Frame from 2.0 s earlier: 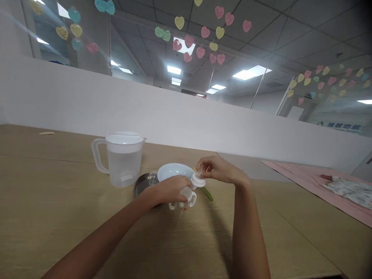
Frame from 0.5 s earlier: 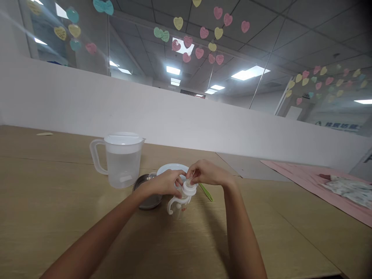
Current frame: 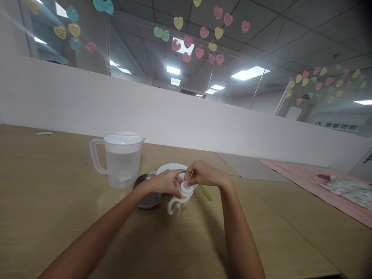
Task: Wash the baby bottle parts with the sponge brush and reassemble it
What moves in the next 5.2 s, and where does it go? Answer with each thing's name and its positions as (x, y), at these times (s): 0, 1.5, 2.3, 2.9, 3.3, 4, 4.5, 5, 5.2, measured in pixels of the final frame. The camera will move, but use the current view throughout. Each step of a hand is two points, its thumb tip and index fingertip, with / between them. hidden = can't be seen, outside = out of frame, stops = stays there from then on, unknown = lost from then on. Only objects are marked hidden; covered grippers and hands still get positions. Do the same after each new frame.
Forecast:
white screw collar ring: (187, 188) (184, 193) (180, 192) (182, 189) (181, 190) (180, 192) stops
silicone nipple with weighted straw: (188, 181) (184, 188) (182, 185) (182, 183) (182, 184) (181, 186) stops
clear dome bottle cap: (152, 177) (152, 177) (152, 177) (152, 177) (157, 172) (168, 163) (183, 185) stops
left hand: (182, 199)/(188, 179) (180, 204)/(190, 183) (176, 204)/(185, 188) (174, 201)/(189, 175) (167, 187)/(177, 166) (168, 172)/(170, 160) (184, 193)/(190, 183) (181, 194)/(186, 185) (181, 194)/(185, 184)
right hand: (188, 186)/(186, 184) (183, 186)/(189, 187) (177, 185)/(180, 185) (182, 192)/(181, 183) (185, 192)/(181, 183) (184, 194)/(184, 180) (184, 199)/(189, 179) (176, 199)/(188, 178) (176, 198)/(187, 178)

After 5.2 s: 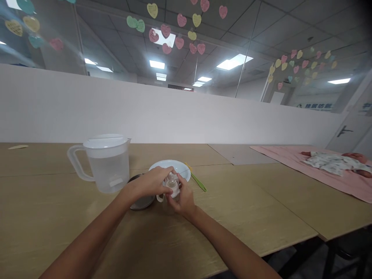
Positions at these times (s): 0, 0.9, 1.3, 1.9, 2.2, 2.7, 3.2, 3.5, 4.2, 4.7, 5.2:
white screw collar ring: (173, 190) (168, 193) (168, 192) (167, 193) (165, 192) (167, 190) stops
clear dome bottle cap: (173, 182) (168, 186) (168, 185) (168, 183) (169, 180) (178, 171) (175, 181) (175, 181) (171, 177) (171, 177) (174, 178)
left hand: (171, 191)/(175, 179) (172, 208)/(159, 183) (170, 205)/(166, 190) (170, 205)/(166, 190) (169, 204)/(165, 188) (170, 204)/(165, 187) (170, 205)/(165, 188) (170, 205)/(165, 188) (170, 204)/(165, 188) (170, 205)/(164, 187) (169, 204)/(163, 183)
right hand: (168, 195)/(177, 173) (168, 198)/(172, 178) (167, 195)/(170, 178) (168, 189)/(170, 175) (170, 189)/(172, 173) (181, 179)/(179, 166) (183, 185)/(172, 174) (183, 184)/(172, 175) (167, 194)/(169, 185) (177, 184)/(172, 173) (182, 180)/(180, 168)

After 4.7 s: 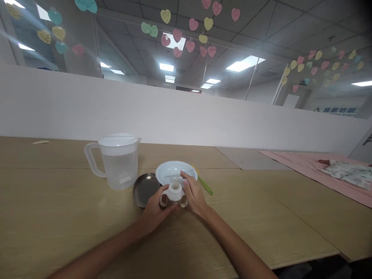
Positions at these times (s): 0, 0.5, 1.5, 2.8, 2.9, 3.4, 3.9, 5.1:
white screw collar ring: (176, 191) (175, 189) (184, 149) (180, 158) (179, 157) (180, 153) (180, 154) (175, 154)
silicone nipple with weighted straw: (176, 184) (174, 183) (184, 142) (175, 158) (174, 156) (174, 153) (174, 154) (169, 154)
left hand: (177, 205)/(172, 187) (177, 204)/(171, 184) (176, 206)/(171, 186) (178, 156)/(178, 154) (177, 153)/(176, 152) (174, 147)/(175, 151) (174, 150)/(177, 149) (172, 151)/(173, 149)
right hand: (184, 185)/(180, 174) (190, 181)/(188, 169) (182, 154)/(181, 144) (175, 167)/(175, 155) (173, 167)/(174, 154) (176, 164)/(173, 149) (178, 163)/(173, 149) (172, 163)/(170, 148)

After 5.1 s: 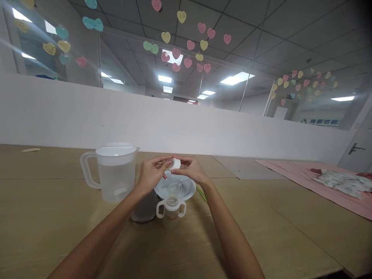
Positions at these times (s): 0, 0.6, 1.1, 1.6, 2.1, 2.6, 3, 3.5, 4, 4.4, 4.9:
white screw collar ring: (176, 164) (178, 165) (183, 177) (184, 193) (181, 195) stops
silicone nipple with weighted straw: (169, 164) (170, 165) (165, 159) (167, 187) (170, 190) stops
translucent lidded water pitcher: (117, 173) (117, 173) (117, 173) (117, 173) (117, 173) (119, 171) (126, 166) (135, 159) (136, 162) stops
left hand: (172, 161)/(173, 159) (172, 164)/(174, 160) (164, 158)/(165, 159) (167, 184)/(166, 183) (99, 144)/(100, 148) (115, 149)/(100, 149) unknown
right hand: (172, 174)/(170, 158) (177, 175)/(172, 158) (184, 184)/(179, 175) (181, 196)/(186, 193) (190, 178)/(190, 182) (204, 168)/(201, 169) stops

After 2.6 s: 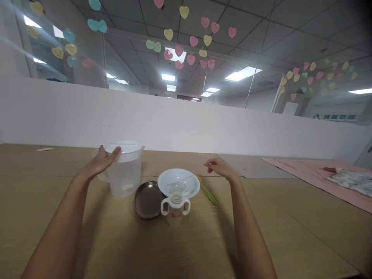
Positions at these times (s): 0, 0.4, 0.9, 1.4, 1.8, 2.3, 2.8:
translucent lidded water pitcher: (124, 169) (131, 164) (140, 158) (140, 160) (140, 160) (139, 160) (144, 164)

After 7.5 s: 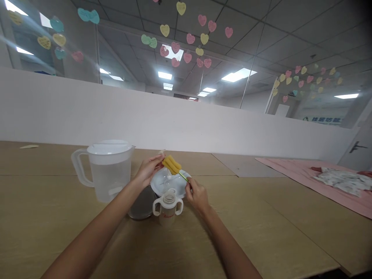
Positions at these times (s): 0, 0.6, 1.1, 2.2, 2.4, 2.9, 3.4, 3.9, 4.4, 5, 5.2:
silicone nipple with weighted straw: (161, 154) (166, 156) (162, 152) (143, 183) (142, 189) (144, 185) (136, 191) stops
clear dome bottle cap: (170, 187) (170, 187) (170, 187) (170, 187) (170, 187) (170, 187) (168, 186) (166, 172) (165, 169) (144, 184) (144, 188)
yellow sponge brush with green handle: (180, 173) (189, 171) (180, 176) (185, 175) (185, 174) (190, 173) (190, 183) (189, 173) (190, 172) (189, 175) (188, 176)
left hand: (164, 157)/(166, 156) (168, 158)/(171, 159) (164, 156)/(166, 155) (139, 187)/(142, 185) (137, 193)/(139, 193) (148, 184)/(144, 185) (168, 185)/(165, 187) (172, 176)/(174, 163) (174, 174)/(174, 161) (142, 186)/(147, 179) (144, 189)/(148, 184)
right hand: (189, 185)/(185, 181) (197, 183)/(193, 177) (190, 186)/(187, 180) (195, 184)/(192, 180) (195, 183)/(192, 180) (203, 178)/(198, 175) (199, 183)/(196, 183) (202, 177)/(197, 176) (204, 177)/(200, 176) (202, 178)/(198, 178) (201, 179)/(197, 178)

